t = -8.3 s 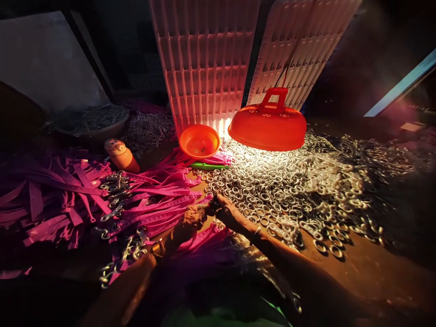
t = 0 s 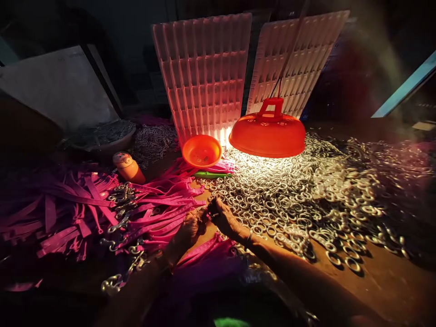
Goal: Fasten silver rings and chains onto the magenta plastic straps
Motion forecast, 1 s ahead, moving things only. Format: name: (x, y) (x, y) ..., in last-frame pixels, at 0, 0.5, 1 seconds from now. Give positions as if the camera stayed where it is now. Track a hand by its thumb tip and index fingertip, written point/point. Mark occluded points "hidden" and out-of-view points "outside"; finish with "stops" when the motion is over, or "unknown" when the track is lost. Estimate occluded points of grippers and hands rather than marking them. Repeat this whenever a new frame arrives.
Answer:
magenta plastic strap: (202, 216) (202, 219) (200, 312)
silver metal ring: hidden (210, 202) (226, 287)
left hand: (208, 214)/(205, 218) (212, 215)/(211, 221) (219, 272)/(217, 295)

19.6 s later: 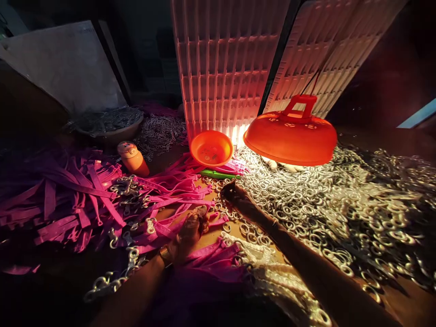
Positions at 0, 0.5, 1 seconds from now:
silver metal ring: (223, 193) (218, 204) (217, 208)
left hand: (206, 208)/(205, 216) (215, 216)/(209, 222) (217, 222)/(216, 225)
right hand: (224, 192)/(225, 192) (220, 217)/(223, 215) (219, 215)/(220, 217)

